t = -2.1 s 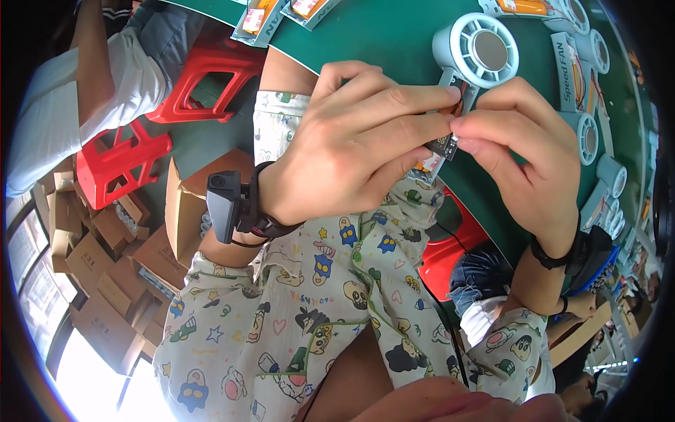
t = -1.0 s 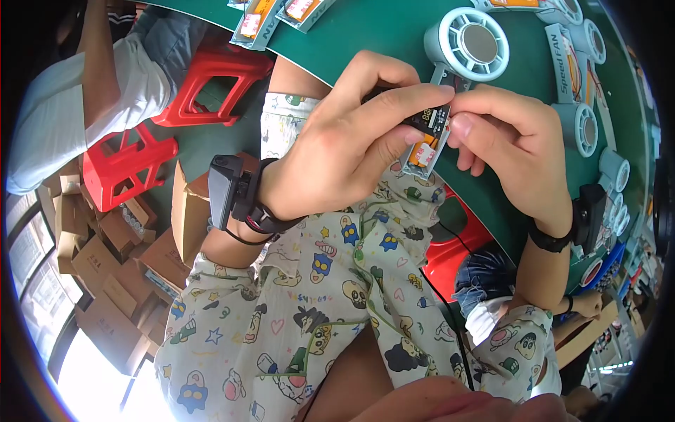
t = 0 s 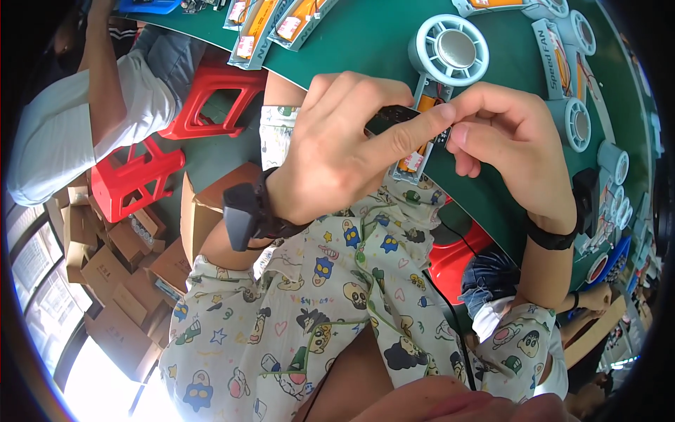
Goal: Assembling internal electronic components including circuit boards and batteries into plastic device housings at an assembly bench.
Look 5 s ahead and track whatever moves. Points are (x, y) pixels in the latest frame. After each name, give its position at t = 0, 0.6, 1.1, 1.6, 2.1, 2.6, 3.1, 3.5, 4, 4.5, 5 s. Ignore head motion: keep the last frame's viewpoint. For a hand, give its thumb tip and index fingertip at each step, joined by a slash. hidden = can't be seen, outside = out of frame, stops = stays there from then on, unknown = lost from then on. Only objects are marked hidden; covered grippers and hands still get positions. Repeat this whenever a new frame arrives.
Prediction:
light blue fan housing with orange battery: (437, 89) (437, 89) (437, 89) (446, 85) (444, 90) (448, 89) (448, 90) (446, 79) (439, 56) (419, 24) (409, 27)
black circuit board: (411, 120) (399, 105) (402, 105) (414, 110) (413, 143) (426, 140) (450, 140) (451, 123) (434, 97) (390, 34) (368, 42)
light blue fan housing with orange battery: (560, 90) (560, 90) (560, 90) (560, 90) (560, 90) (560, 90) (560, 90) (560, 90) (560, 90) (552, 103) (495, 128)
left hand: (389, 134)/(442, 113) (391, 121)/(437, 93) (398, 120)/(434, 85) (422, 127)/(424, 85) (423, 132)/(421, 101) (420, 115)/(425, 100) (442, 124)/(429, 100) (449, 114)/(430, 96) (436, 126)/(435, 87) (358, 64)/(374, 34) outside
right hand: (454, 131)/(441, 124) (435, 125)/(430, 111) (442, 119)/(439, 101) (450, 98)/(450, 80) (462, 129)/(454, 95) (461, 119)/(458, 97) (470, 123)/(468, 99) (465, 99)/(469, 99) (461, 87)/(470, 83) (563, 115)/(573, 81) (523, 141)/(506, 93)

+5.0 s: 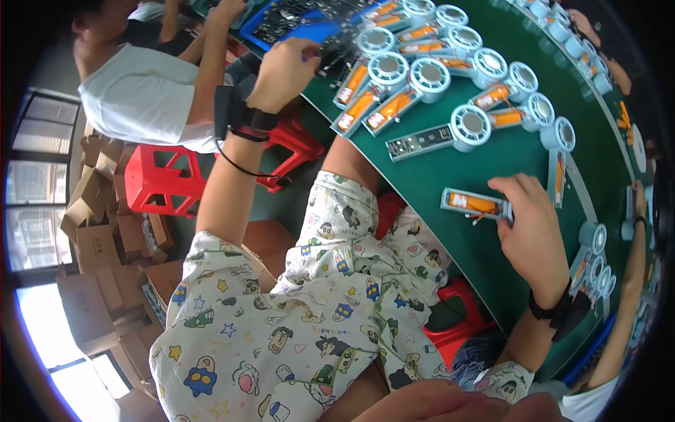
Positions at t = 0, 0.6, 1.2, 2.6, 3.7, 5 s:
light blue fan housing with orange battery: (490, 208) (482, 208) (491, 205) (494, 222) (489, 226) (483, 238)
black circuit board: hidden (324, 40) (462, 176) (486, 197) (473, 209) (470, 228)
left hand: (314, 59)/(313, 42) (316, 45)/(312, 31) (448, 205)/(466, 190) (482, 212)/(488, 198) (475, 222)/(487, 199) (461, 243)/(468, 227)
right hand: (510, 218)/(499, 183) (493, 215)/(489, 201) (481, 205)/(486, 195) (507, 205)/(518, 204) (498, 218)/(508, 215) (485, 237)/(491, 226)

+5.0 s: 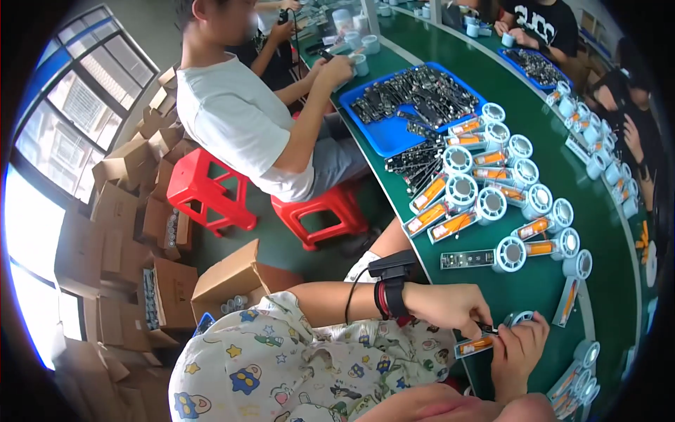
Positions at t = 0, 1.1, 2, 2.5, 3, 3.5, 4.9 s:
light blue fan housing with orange battery: (494, 338) (498, 327) (498, 327) (498, 327) (498, 327) (499, 330) (520, 303)
black circuit board: (485, 327) (495, 311) (494, 307) (492, 314) (498, 310) (481, 335) (502, 295)
left hand: (475, 338)/(484, 326) (488, 321)/(511, 309) (488, 317)/(512, 302) (489, 325)/(513, 310) (485, 314)/(511, 302) (465, 337)/(492, 325) (489, 293)/(516, 291)
right hand: (495, 337)/(502, 328) (513, 326)/(518, 320) (512, 320)/(516, 317) (516, 324)/(520, 318) (510, 325)/(520, 316) (513, 318)/(519, 306) (518, 308)/(526, 302)

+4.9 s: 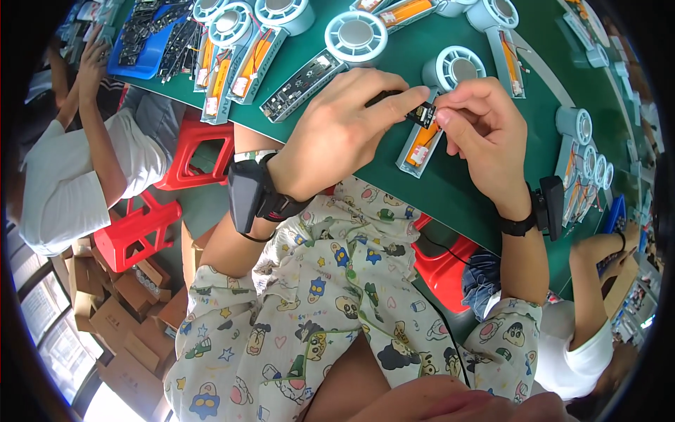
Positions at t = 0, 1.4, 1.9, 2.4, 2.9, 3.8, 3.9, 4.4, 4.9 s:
light blue fan housing with orange battery: (330, 61) (330, 61) (330, 61) (330, 61) (330, 61) (330, 61) (330, 61) (321, 49) (445, 1)
black circuit board: (301, 85) (301, 85) (301, 85) (301, 85) (301, 85) (301, 85) (301, 85) (307, 65) hidden
light blue fan housing with orange battery: (440, 105) (447, 106) (448, 104) (447, 105) (448, 98) (401, 92) (407, 99) (381, 76) (488, 56)
black circuit board: (406, 107) (427, 129) (425, 143) (429, 147) (448, 129) (380, 98) (373, 107) (336, 90) hidden
left hand: (387, 113)/(422, 92) (432, 144)/(422, 120) (432, 135)/(426, 125) (429, 139)/(429, 127) (447, 129)/(426, 102) (368, 136)/(370, 109) (358, 130)/(356, 100) (344, 114)/(334, 79) (567, 46)/(560, 21)
right hand: (441, 113)/(448, 99) (459, 113)/(460, 100) (466, 123)/(461, 101) (465, 135)/(456, 106) (465, 105)/(466, 98) (428, 144)/(423, 146) (439, 130)/(433, 134) (432, 121)/(423, 126) (417, 107)/(413, 109)

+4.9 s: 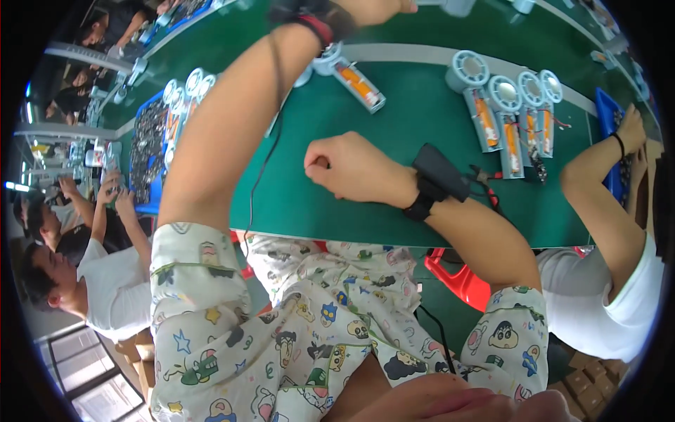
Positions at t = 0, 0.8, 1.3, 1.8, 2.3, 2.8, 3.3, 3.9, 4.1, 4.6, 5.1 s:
light blue fan housing with orange battery: (310, 67) outside outside outside outside hidden hidden hidden hidden hidden hidden
light blue fan housing with orange battery: (348, 89) (443, 10) (342, 27) (342, 27) (342, 27) (342, 27) hidden hidden hidden hidden hidden
light blue fan housing with orange battery: (348, 76) (348, 76) (349, 65) (354, 81) (335, 103) (335, 103) (328, 104) (320, 115) stops
black circuit board: hidden hidden hidden hidden (194, 184) (136, 180) (323, 117) (322, 123) stops
left hand: (411, 11)/outside (426, 44)/(420, 23) (216, 203)/(206, 194) (185, 181)/(183, 172) (180, 171)/(179, 170) (140, 169)/(136, 168) (301, 129)/(315, 111) (325, 137)/(328, 116) (328, 141)/(330, 108) (326, 142)/(329, 112) (322, 140)/(329, 111)
right hand: (312, 168)/(316, 169) (318, 173)/(317, 168) (360, 95)/(375, 73) (366, 97)/(378, 100) (365, 112)/(374, 117) (354, 115)/(355, 116) (337, 127)/(323, 117) (339, 121)/(344, 110) (340, 118)/(337, 107) stops

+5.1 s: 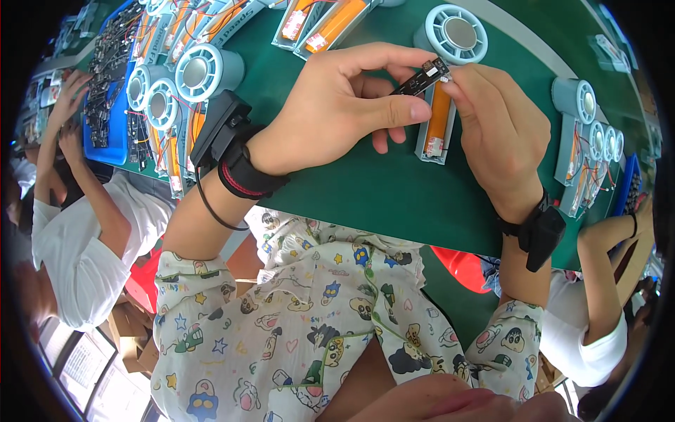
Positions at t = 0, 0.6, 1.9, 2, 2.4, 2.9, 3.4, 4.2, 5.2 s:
black circuit board: (419, 81) (416, 84) (404, 84) (405, 83) (408, 85) (413, 98) (412, 97) (411, 95) (407, 99)
left hand: (422, 108)/(432, 64) (419, 113)/(431, 66) (416, 102)/(436, 63) (416, 101)/(437, 62) (409, 100)/(433, 66) (411, 106)/(436, 77) (412, 107)/(441, 77) (398, 102)/(435, 85) (397, 111)/(429, 83)
right hand: (449, 87)/(459, 73) (448, 90)/(455, 77) (486, 76)/(488, 49) (485, 83)/(487, 53) (463, 89)/(463, 68) (457, 97)/(460, 68) (462, 97)/(459, 78) (452, 110)/(459, 86) (446, 104)/(443, 98)

